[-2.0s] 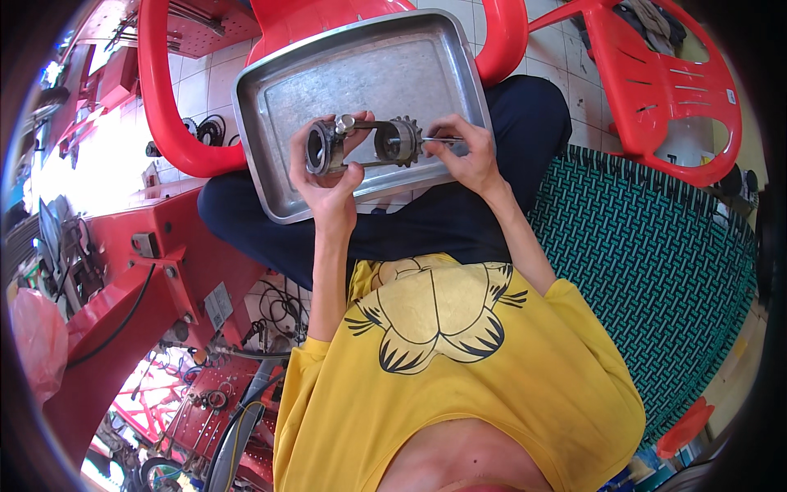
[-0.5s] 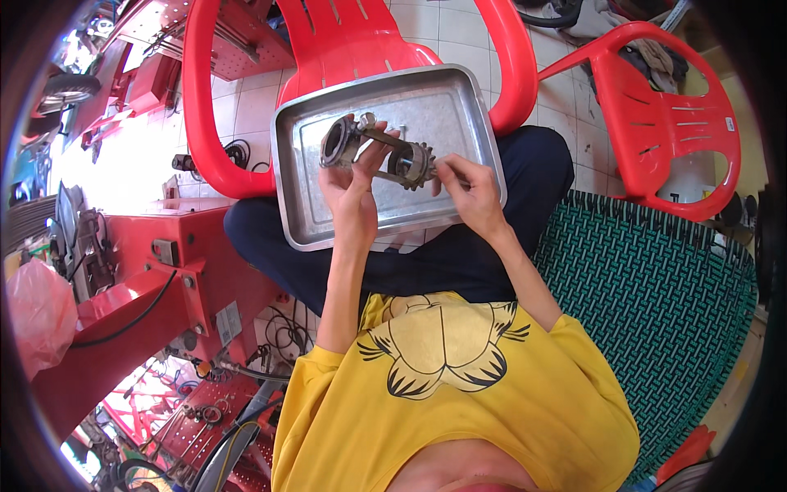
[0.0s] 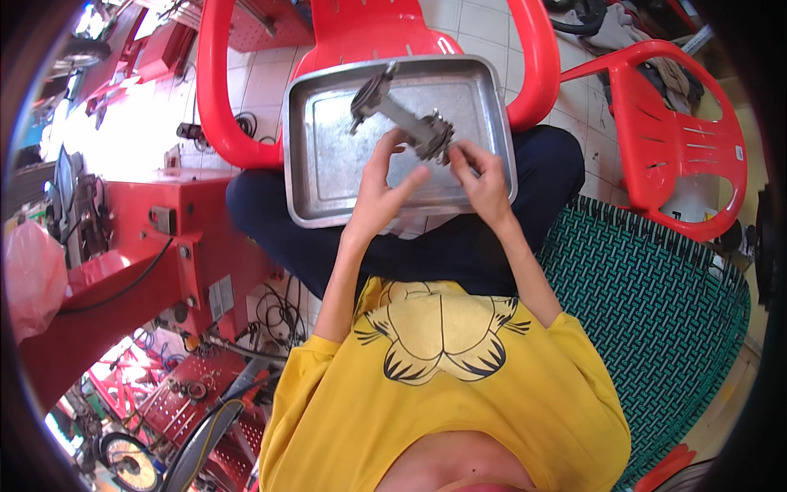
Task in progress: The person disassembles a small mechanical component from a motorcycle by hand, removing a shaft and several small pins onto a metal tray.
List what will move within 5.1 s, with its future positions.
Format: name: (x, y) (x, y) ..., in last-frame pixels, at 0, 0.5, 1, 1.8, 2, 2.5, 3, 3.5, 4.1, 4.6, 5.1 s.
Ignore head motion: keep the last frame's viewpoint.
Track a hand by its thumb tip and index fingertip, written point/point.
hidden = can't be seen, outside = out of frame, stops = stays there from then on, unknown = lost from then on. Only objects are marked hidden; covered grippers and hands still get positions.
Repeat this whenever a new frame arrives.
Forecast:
metal cylindrical component with toothed gear end: (402, 117) (413, 110) (411, 119) (391, 157) (399, 160) (395, 163) (396, 165) (397, 159) stops
left hand: (430, 176)/(411, 127) (397, 220)/(402, 206) (412, 232)/(408, 218) (420, 178)/(395, 142) (429, 186)/(404, 140) (426, 189)/(402, 140) (422, 188)/(401, 141) (419, 182)/(404, 141) (418, 180)/(401, 142) (418, 178)/(399, 143) (417, 179)/(395, 142)
right hand: (448, 153)/(444, 160) (459, 146)/(457, 154) (459, 155)/(457, 160) (445, 169)/(449, 165) (448, 160)/(450, 159) (445, 168)/(450, 163) (446, 169)/(449, 163) (445, 170)/(449, 163) (451, 162)/(453, 159) (445, 168)/(451, 164) (445, 167)/(451, 162)

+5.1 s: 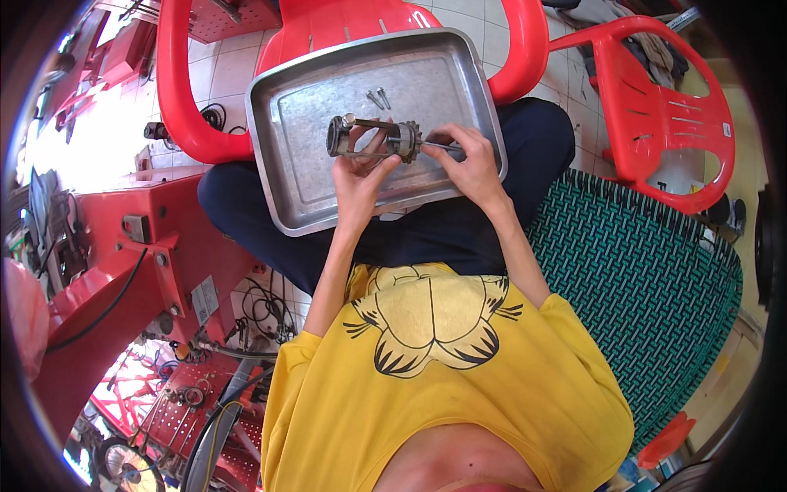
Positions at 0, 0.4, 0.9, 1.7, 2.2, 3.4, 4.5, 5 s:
metal cylindrical component with toothed gear end: (374, 138) (372, 138) (374, 134) (371, 139) (373, 140) (371, 154) stops
left hand: (398, 159)/(372, 122) (397, 155)/(370, 123) (384, 139)/(374, 124) (385, 138)/(383, 153) (340, 136)/(322, 146) (351, 170)/(335, 142) (353, 165)/(335, 138) (351, 161)/(333, 146)

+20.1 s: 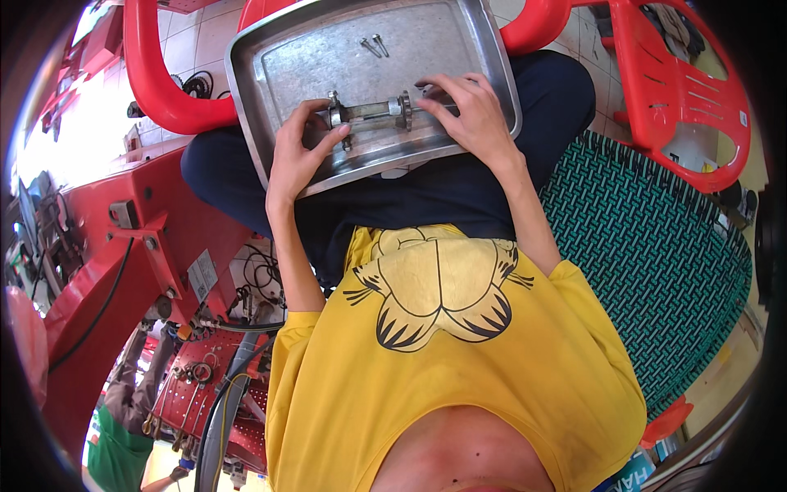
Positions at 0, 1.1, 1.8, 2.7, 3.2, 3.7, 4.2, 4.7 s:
thin metal screwdriver: (446, 106) (446, 108) (446, 110) (446, 109) (447, 110) (434, 112) (420, 109) (427, 110)
left hand: (348, 130)/(329, 105) (348, 129)/(328, 106) (347, 129)/(329, 105) (348, 129)/(329, 105) (348, 129)/(329, 105) (338, 132)/(321, 109) stops
right hand: (421, 107)/(426, 87) (422, 108)/(424, 89) (423, 114)/(425, 91) (424, 116)/(424, 92) (423, 114)/(424, 90) (417, 122)/(418, 92) (408, 120)/(408, 94) (416, 114)/(419, 97)

